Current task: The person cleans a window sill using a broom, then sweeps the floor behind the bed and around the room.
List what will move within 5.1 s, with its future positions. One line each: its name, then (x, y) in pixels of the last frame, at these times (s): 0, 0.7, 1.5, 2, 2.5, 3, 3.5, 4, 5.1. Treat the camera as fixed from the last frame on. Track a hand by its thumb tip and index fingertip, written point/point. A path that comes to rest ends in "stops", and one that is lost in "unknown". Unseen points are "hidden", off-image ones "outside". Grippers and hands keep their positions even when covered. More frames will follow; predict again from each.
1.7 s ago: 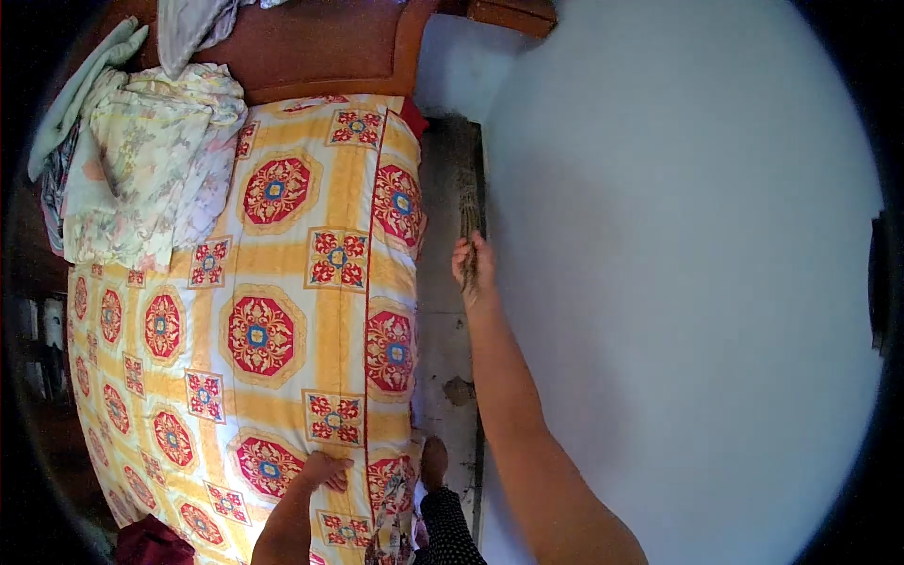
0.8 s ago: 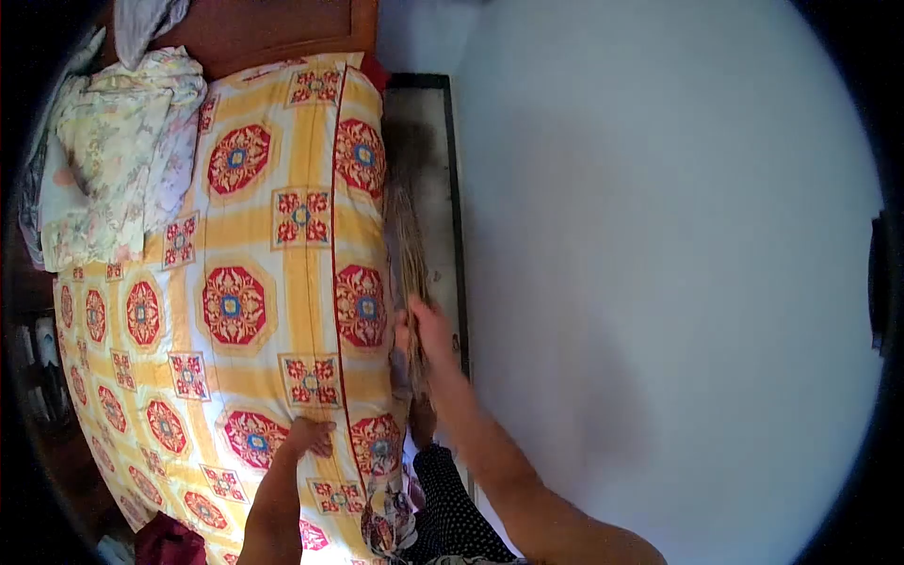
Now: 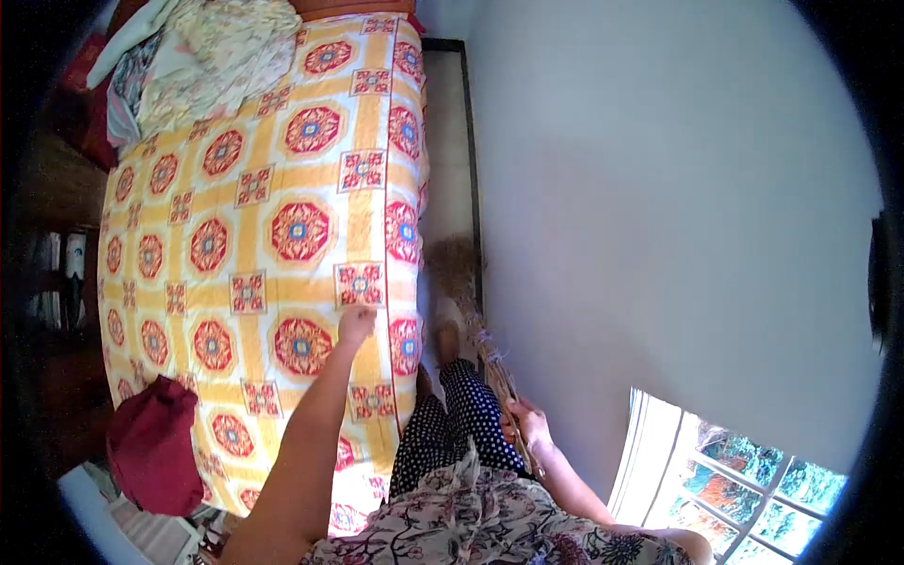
straw hand broom: (484, 346) (462, 357) (475, 418) (488, 494) (489, 270) (459, 64) (447, 31) (447, 58) (459, 198)
left hand: (375, 311)/(371, 318) (385, 522)/(385, 523) (376, 556)/(376, 555) (374, 518)/(376, 518) (354, 480)/(357, 485) (367, 254)/(339, 254) (372, 247)/(350, 241) (373, 239)/(351, 235) (373, 255)/(361, 245)
right hand: (513, 401)/(508, 408) (487, 421)/(494, 421) (489, 454)/(488, 462) (507, 533)/(509, 523) (500, 362)/(502, 345) (473, 106)/(481, 94) (499, 34)/(500, 33) (468, 85)/(470, 77) (512, 279)/(517, 260)

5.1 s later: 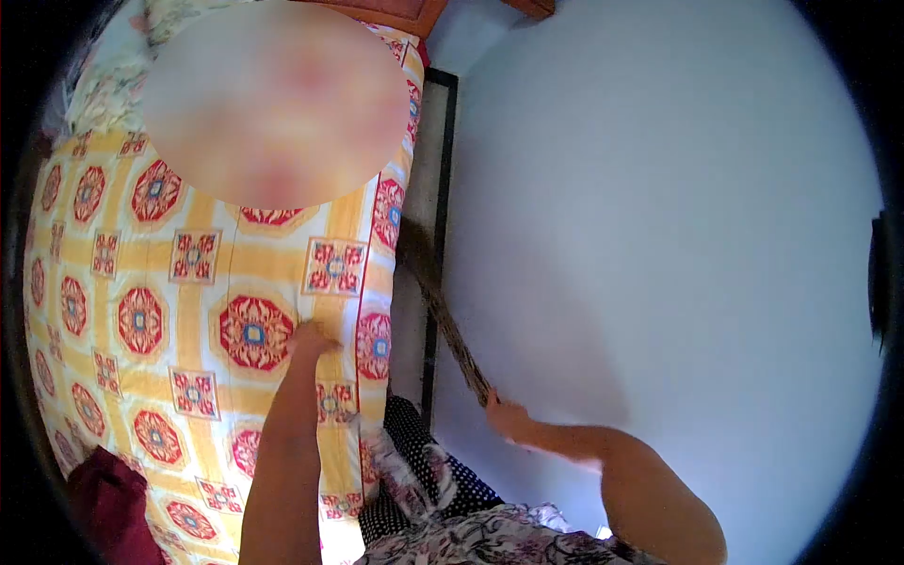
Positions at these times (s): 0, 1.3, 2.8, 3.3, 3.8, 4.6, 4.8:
straw hand broom: (441, 311) (437, 362) outside (460, 551) (439, 515) outside outside
left hand: (334, 352)/(317, 333) (320, 418)/(301, 410) outside outside outside outside outside
right hand: (491, 412)/(496, 389) (465, 453)/(466, 452) outside outside/(502, 559) (464, 564)/(465, 559) outside outside

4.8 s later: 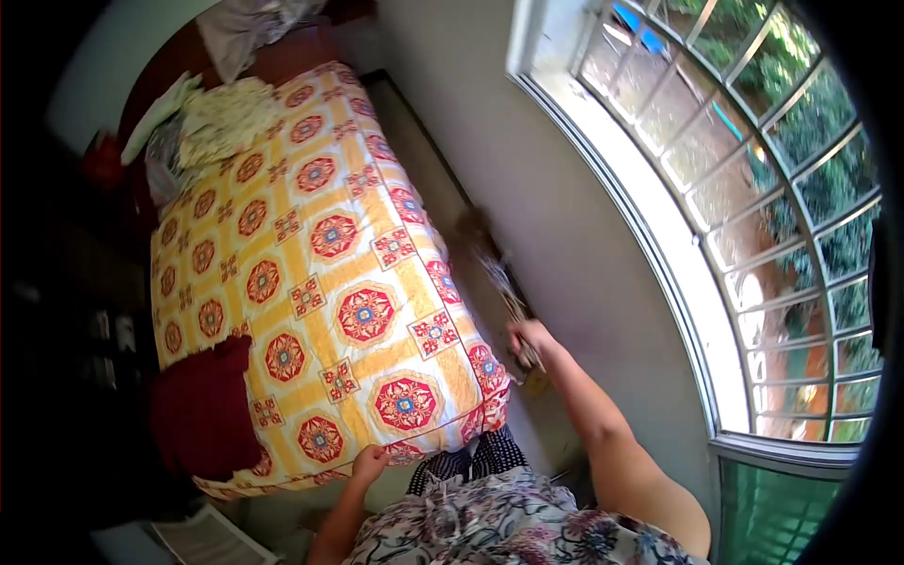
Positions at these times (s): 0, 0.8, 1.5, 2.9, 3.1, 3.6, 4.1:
straw hand broom: (499, 278) (535, 398) (533, 411) (544, 532) (553, 554) (555, 545) (529, 527)
left hand: (389, 458)/(381, 455) (369, 417)/(365, 408) (359, 426)/(356, 421) (387, 488)/(382, 483) (395, 501)/(390, 496) (391, 520)/(387, 517) (371, 526)/(369, 519)
right hand: (510, 329)/(516, 345) (548, 451)/(546, 460) (527, 451)/(526, 458) outside outside outside outside

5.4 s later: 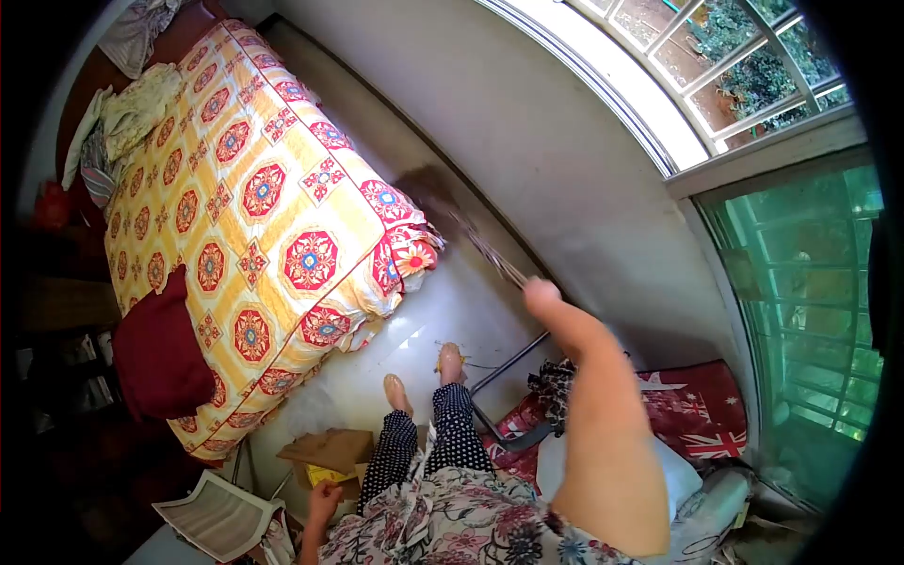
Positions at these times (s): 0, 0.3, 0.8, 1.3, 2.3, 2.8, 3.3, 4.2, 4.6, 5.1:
straw hand broom: (473, 233) (528, 310) (441, 184) (482, 234) (495, 355) (484, 396) (452, 423) (465, 412) (495, 422) (511, 400)
left hand: (340, 488)/(337, 487) (358, 472)/(355, 470) (352, 480)/(348, 478) (363, 491)/(361, 491) (336, 454)/(332, 450) (311, 469)/(309, 467) (306, 474)/(304, 471) (321, 484)/(319, 483) (337, 460)/(336, 458) (349, 435)/(346, 432)
right hand: (531, 298)/(534, 296) (635, 366)/(639, 356) (482, 243)/(499, 249) (558, 294)/(560, 294) (536, 466)/(545, 472) (497, 491)/(504, 496) (458, 495)/(463, 492) (497, 509)/(503, 509) (496, 482)/(498, 494) (520, 457)/(523, 469)

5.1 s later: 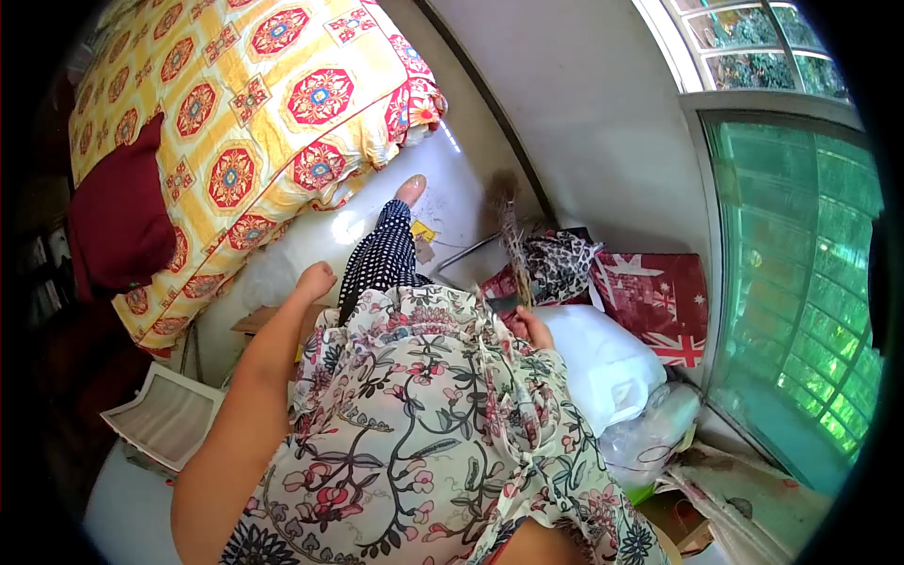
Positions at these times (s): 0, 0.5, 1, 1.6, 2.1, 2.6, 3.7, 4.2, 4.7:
straw hand broom: (514, 247) (512, 274) (479, 272) (398, 273) (430, 250) (474, 229) (393, 290) (427, 225) (512, 190)
left hand: (334, 281)/(330, 279) (306, 316)/(301, 307) (289, 327)/(284, 321) (220, 346)/(218, 344) (232, 360)/(231, 360) (250, 394)/(248, 394) (215, 354)/(214, 351) (222, 335)/(222, 333) (256, 326)/(254, 323)
right hand: (517, 307)/(521, 321) (481, 310)/(477, 324) (481, 354)/(483, 361) (419, 372)/(427, 369) (438, 344)/(444, 353) (460, 309)/(468, 315) (387, 391)/(389, 388) (426, 269)/(415, 283) (518, 235)/(513, 244)

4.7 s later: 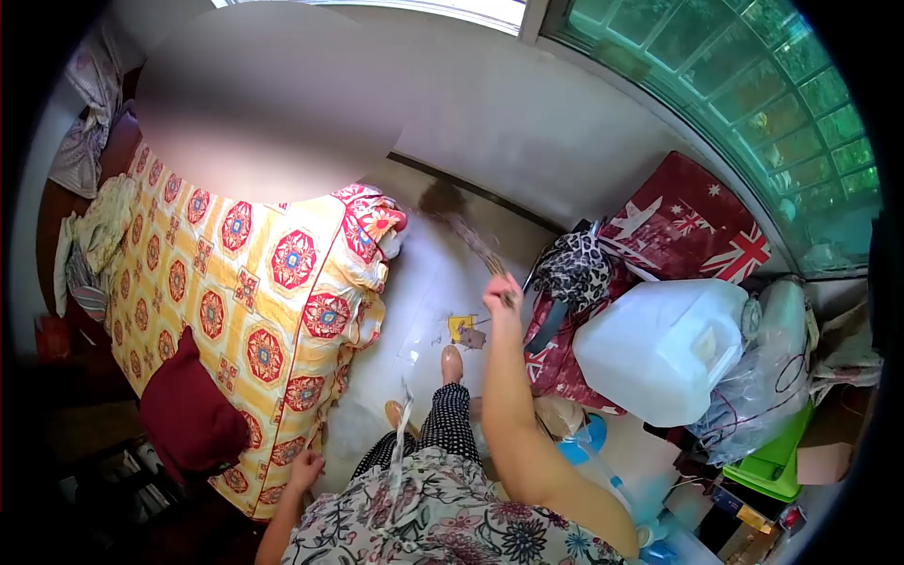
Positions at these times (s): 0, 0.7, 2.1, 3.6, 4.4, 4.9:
straw hand broom: (473, 237) (443, 270) (466, 315) (437, 374) (492, 381) (477, 365)
left hand: (322, 463)/(321, 461) (289, 402)/(286, 401) (281, 418)/(282, 419) (281, 420)/(280, 421) (303, 466)/(301, 468) (332, 489)/(331, 486)
right hand: (508, 271)/(507, 282) (469, 309)/(463, 323) (479, 409)/(491, 397) (457, 464)/(469, 441) (484, 453)/(490, 452) (491, 430)/(498, 441)

